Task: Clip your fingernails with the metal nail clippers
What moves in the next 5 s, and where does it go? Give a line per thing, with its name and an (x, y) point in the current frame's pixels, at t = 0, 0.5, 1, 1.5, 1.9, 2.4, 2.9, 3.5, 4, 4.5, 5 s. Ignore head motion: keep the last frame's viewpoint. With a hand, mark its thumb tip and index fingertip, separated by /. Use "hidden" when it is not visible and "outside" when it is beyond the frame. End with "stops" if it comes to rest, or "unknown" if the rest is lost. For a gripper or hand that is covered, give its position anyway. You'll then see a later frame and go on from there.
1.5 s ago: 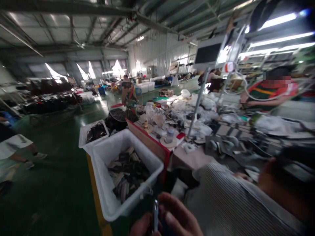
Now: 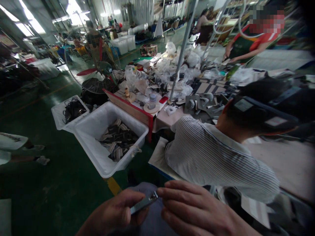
metal nail clippers: (144, 204) (148, 201) (146, 208) (145, 213) (145, 215) (144, 209) (145, 203) (145, 196) (143, 195) (139, 197) (134, 198)
left hand: (129, 215)/(136, 221) (134, 208)/(140, 217) (130, 215)/(137, 225) (128, 218)/(136, 232) (130, 214)/(139, 235) (132, 217)/(140, 229) (135, 213)/(141, 221) (137, 195)/(149, 212) (137, 193)/(144, 209) (131, 196)/(139, 209) (126, 196)/(133, 212)
right hand: (178, 224)/(165, 219) (180, 220)/(167, 216) (177, 229)/(164, 224) (175, 235)/(163, 232) (172, 235)/outside (172, 231)/(159, 226) (170, 223)/(159, 214) (166, 215)/(157, 208) (161, 215)/(153, 209) (153, 221)/(145, 214) (146, 224)/(140, 217)

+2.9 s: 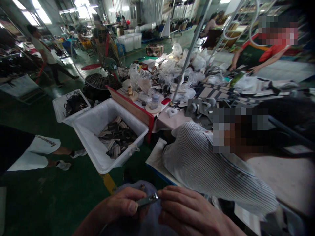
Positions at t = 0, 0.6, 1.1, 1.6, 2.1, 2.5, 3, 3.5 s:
metal nail clippers: (146, 201) (146, 194) (144, 193) (140, 195) (135, 195) (132, 194) (133, 195) (134, 200)
left hand: (136, 210)/(141, 218) (139, 192)/(148, 210) (138, 191)/(144, 207) (133, 193)/(139, 206) (127, 193)/(132, 208) (120, 192)/(130, 204) (125, 189)/(132, 204) (125, 193)/(135, 206)
right hand: (171, 222)/(160, 212) (167, 214)/(158, 206) (162, 213)/(155, 207) (155, 219)/(147, 212) (148, 221)/(141, 214) (146, 221)/(137, 217) (147, 220)/(138, 216) (148, 225)/(136, 229)

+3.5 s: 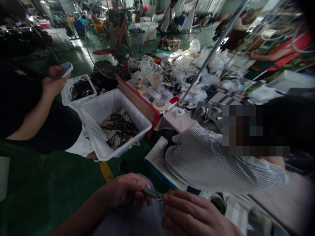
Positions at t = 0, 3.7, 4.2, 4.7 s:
metal nail clippers: (152, 193) (144, 220) outside (139, 196)
left hand: (144, 186)/(150, 200) (136, 211)/(143, 219) (130, 226)/outside (130, 190)/(132, 204)

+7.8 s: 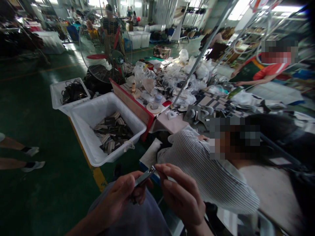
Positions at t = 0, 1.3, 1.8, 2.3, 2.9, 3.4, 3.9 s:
metal nail clippers: (144, 177) (142, 184) (144, 183) (143, 180) (140, 185) (145, 188) (154, 185)
left hand: (131, 174)/(151, 187) (131, 183)/(145, 196) (133, 185)/(144, 196) (134, 181)/(140, 196) (131, 179)/(144, 197) (134, 182)/(148, 198) (144, 183)/(154, 195)
right hand: (161, 185)/(165, 186) (165, 206)/(155, 196) (166, 207)/(153, 196) (161, 201)/(154, 192) (170, 208)/(158, 200) (176, 214)/(162, 207) (183, 210)/(172, 201)

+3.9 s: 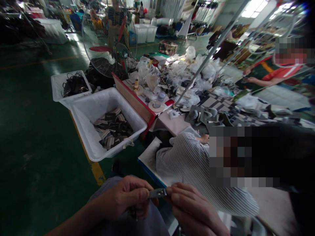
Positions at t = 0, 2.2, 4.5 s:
metal nail clippers: (156, 193) (152, 191) (165, 183)
left hand: (146, 191)/(156, 203) (143, 187)/(151, 202) (157, 177)/(158, 193)
right hand: (188, 224)/(176, 214) (181, 224)/(165, 216) (196, 211)/(194, 210)

